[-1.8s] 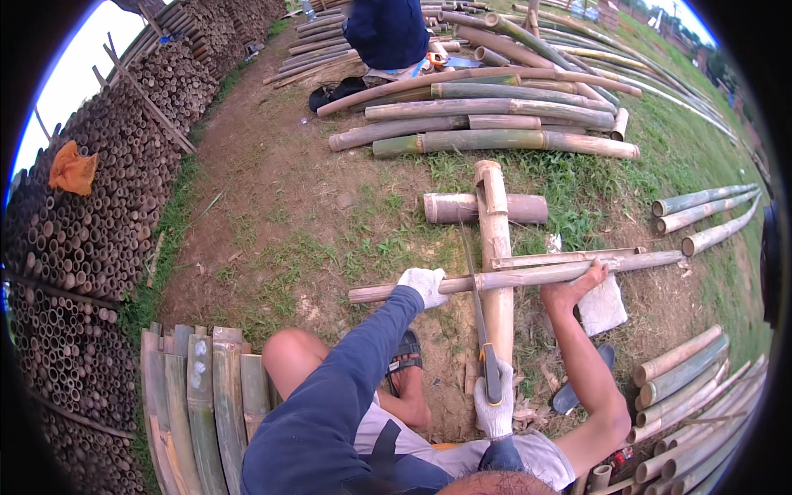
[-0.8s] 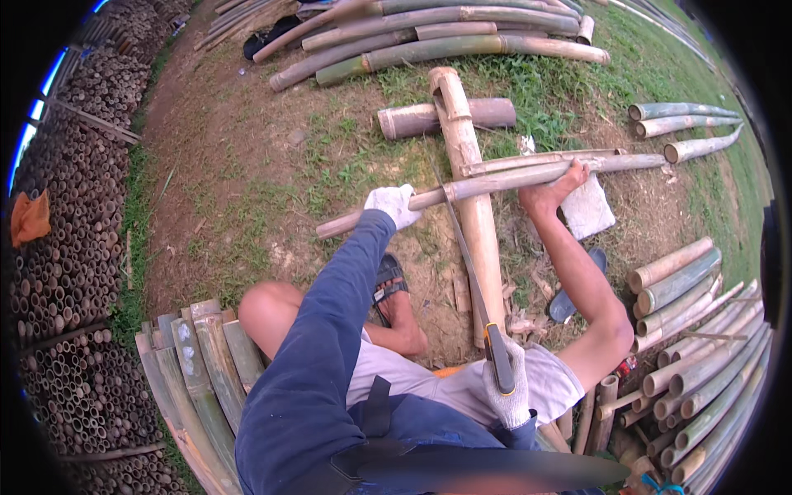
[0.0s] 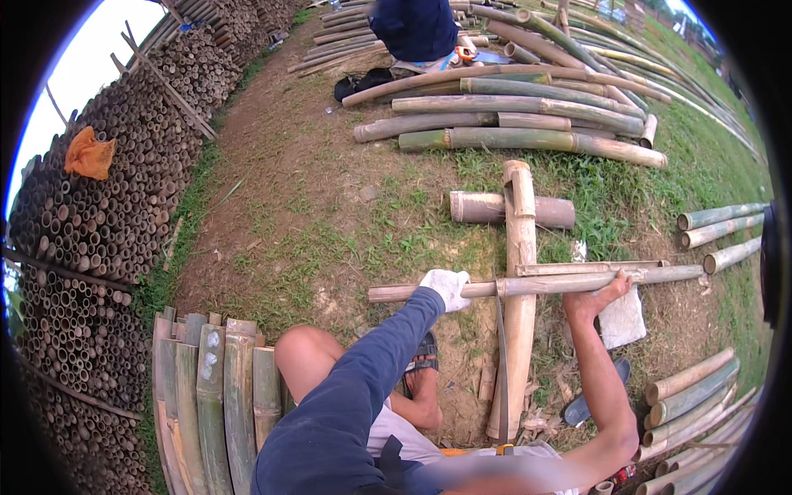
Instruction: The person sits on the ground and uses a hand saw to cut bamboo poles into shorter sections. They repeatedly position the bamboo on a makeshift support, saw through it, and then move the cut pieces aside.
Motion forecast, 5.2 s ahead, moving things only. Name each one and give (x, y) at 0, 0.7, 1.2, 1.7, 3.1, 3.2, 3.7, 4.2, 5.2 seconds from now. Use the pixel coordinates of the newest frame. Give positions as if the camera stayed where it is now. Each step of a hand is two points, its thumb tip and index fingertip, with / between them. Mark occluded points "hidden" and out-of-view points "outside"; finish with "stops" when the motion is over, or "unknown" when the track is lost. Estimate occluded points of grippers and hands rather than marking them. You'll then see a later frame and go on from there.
hand saw with yellow and black handle: (502, 377) (503, 378) (506, 360) (500, 318) (497, 324) (501, 369) (497, 320) (500, 357) (488, 362)
long bamboo pole: (575, 282) (587, 285) (587, 287) (604, 289) (588, 301) (589, 299) (589, 298) (586, 292) (592, 305)
short bamboo section: (415, 292) (412, 293) (412, 295) (414, 294) (434, 293) (435, 291) (435, 289) (435, 289) (425, 283)
left hand: (470, 299)/(463, 286) (470, 298)/(462, 285) (470, 300)/(463, 286) (468, 297)/(461, 284) (467, 301)/(458, 284) (468, 300)/(459, 284) (468, 299)/(459, 280) (469, 298)/(461, 280) (456, 288)/(442, 273)
right hand: (498, 465)/(513, 446) (497, 412)/(511, 393) (502, 425)/(514, 406) (499, 376)/(513, 355) (495, 387)/(511, 366) (501, 424)/(517, 402) (494, 375)/(509, 354) (500, 410)/(515, 389) (483, 410)/(500, 387)

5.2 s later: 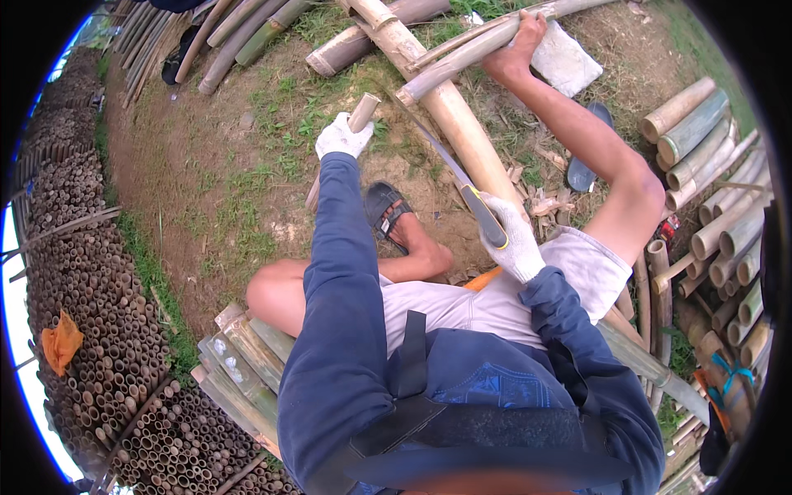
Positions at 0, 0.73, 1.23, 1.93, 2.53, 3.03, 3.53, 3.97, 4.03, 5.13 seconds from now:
hand saw with yellow and black handle: (453, 168) (428, 165) stops
long bamboo pole: (489, 41) (489, 41) (489, 41) (534, 37) (536, 37) (576, 45) (636, 91) hidden hidden (440, 73)
short bamboo section: (343, 142) (449, 153) (503, 148) (635, 396) (620, 371) hidden hidden hidden hidden hidden
thin bamboo measuring stick: (464, 36) (464, 36) (464, 36) (464, 36) (464, 36) (464, 36) (464, 36) (464, 36) (464, 36) (497, 22)
left hand: (373, 125)/(352, 123) (454, 94)/(452, 99) (482, 91)/(482, 97) (419, 71)/(392, 62) (419, 81)/(397, 66) (438, 76)/(420, 60) (390, 113)/(326, 62) (428, 84)/(363, 21) (451, 94)/(389, 23) (405, 123)/(392, 98)
right hand: (475, 219)/(475, 185) (445, 247)/(446, 198) (517, 204)/(508, 189) (637, 387)/(632, 383) (610, 337)/(624, 339) (567, 240)/(590, 216) (492, 35)/(512, 4) unknown

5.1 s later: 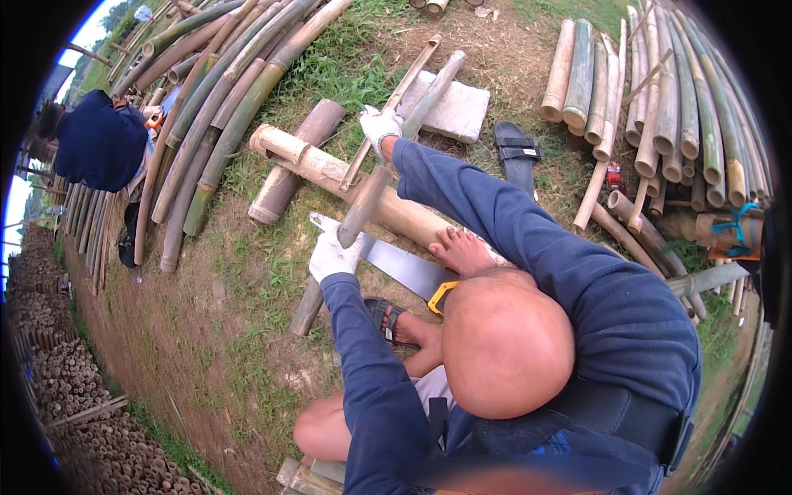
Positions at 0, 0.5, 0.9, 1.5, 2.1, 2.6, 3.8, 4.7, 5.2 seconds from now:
long bamboo pole: (374, 188) (365, 204) (372, 195) (372, 194) (370, 196) (375, 186) (374, 184) (374, 183) (367, 197)
thin bamboo measuring stick: (390, 109) (401, 112) (423, 121) (421, 121) (421, 120) (428, 124) (465, 131) (432, 119) (424, 123)
right hand: (363, 114)/(382, 116) (386, 98)/(388, 105) (429, 96)/(417, 108) (415, 104)/(409, 108) (408, 113)/(402, 126) (400, 145)/(402, 154) (460, 117)/(461, 118) (435, 90)/(432, 93) (418, 107)/(419, 109)

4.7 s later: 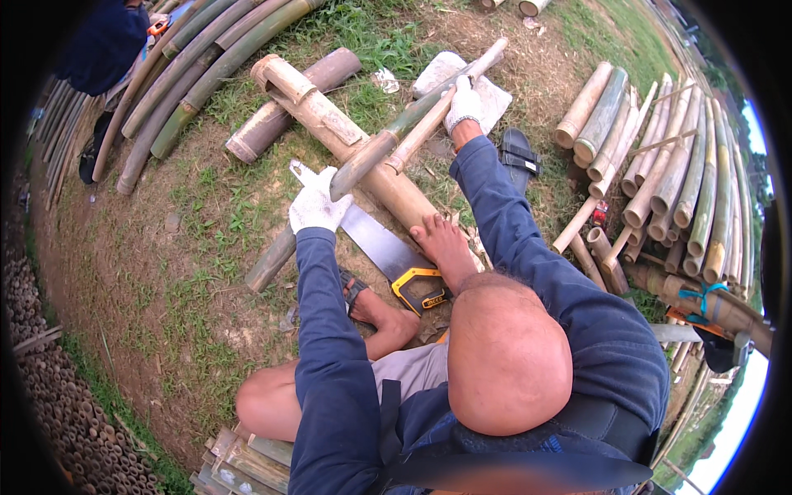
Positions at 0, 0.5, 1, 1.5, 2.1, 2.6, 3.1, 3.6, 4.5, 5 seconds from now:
hand saw with yellow and black handle: (380, 245) (380, 245) (380, 245) (380, 245) (380, 245) (380, 245) (380, 245) (379, 242) (397, 268) (497, 225)
long bamboo pole: (375, 147) (363, 159) (357, 165) (351, 165) (341, 163) (349, 164) (343, 170) (337, 171) stops
thin bamboo measuring stick: (445, 103) (436, 104) (431, 97) (411, 104) (405, 104) (409, 109) (406, 112) (401, 104) stops
left hand: (349, 197)/(332, 170) (348, 197)/(331, 171) (368, 180)/(346, 149) (351, 174)/(333, 156) (345, 176)/(328, 156) (343, 179)/(330, 162) (347, 185)/(324, 158) (320, 214)/(298, 196) (325, 203)/(298, 188) (309, 188)/(297, 185)
right hand: (462, 76)/(456, 79) (437, 86)/(435, 89) (425, 89)/(427, 102) (384, 124)/(385, 111) (360, 147)/(361, 140) (373, 158)/(354, 148) (461, 241)/(433, 228) (424, 296)/(421, 284) (451, 322)/(445, 310) (581, 284)/(583, 260)

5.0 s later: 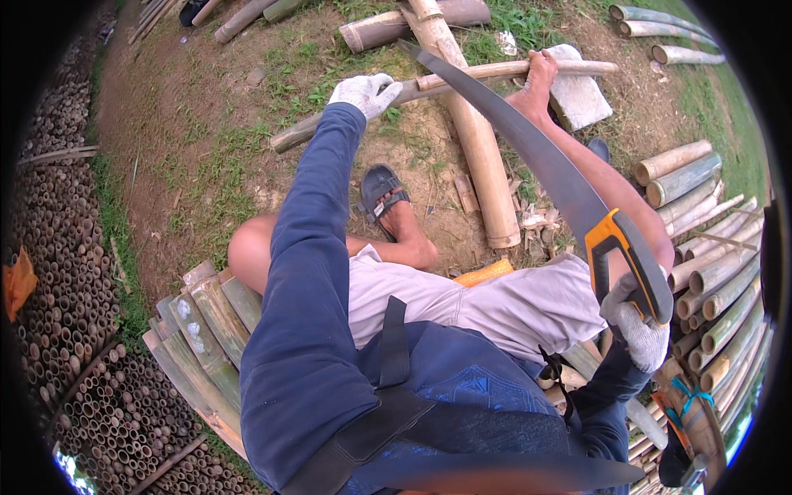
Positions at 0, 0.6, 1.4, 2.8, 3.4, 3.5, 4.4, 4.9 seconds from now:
hand saw with yellow and black handle: (557, 173) (444, 112) (420, 71) (457, 153) (458, 151) (468, 166) (428, 83) (463, 144)
left hand: (400, 89)/(390, 83) (396, 115)/(383, 93) stops
right hand: (606, 285)/(617, 264) (445, 192)/(464, 170) (433, 133)/(447, 117) (476, 244)/(486, 220) (478, 248)/(490, 221) (491, 277)/(502, 248) (448, 153)/(459, 127) (479, 231)/(489, 199)

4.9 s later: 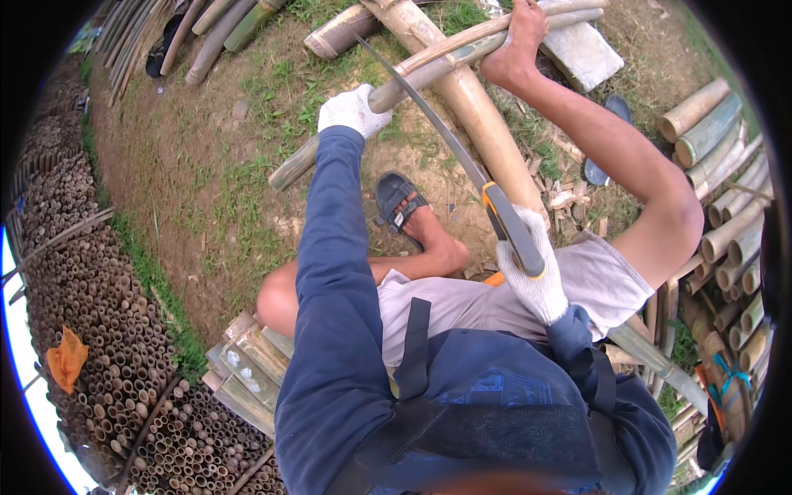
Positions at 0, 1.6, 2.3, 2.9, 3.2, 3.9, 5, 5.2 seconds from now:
hand saw with yellow and black handle: (463, 155) (491, 206) (488, 204) (494, 217) (442, 139) (479, 184) (442, 143) (487, 207)
right hand: (499, 241)/(504, 206) (524, 289)/(529, 255) (524, 292)/(532, 259) (528, 303)/(536, 269) (473, 206)/(475, 175) (508, 264)/(513, 227) (469, 211)/(471, 178) (516, 284)/(523, 252)

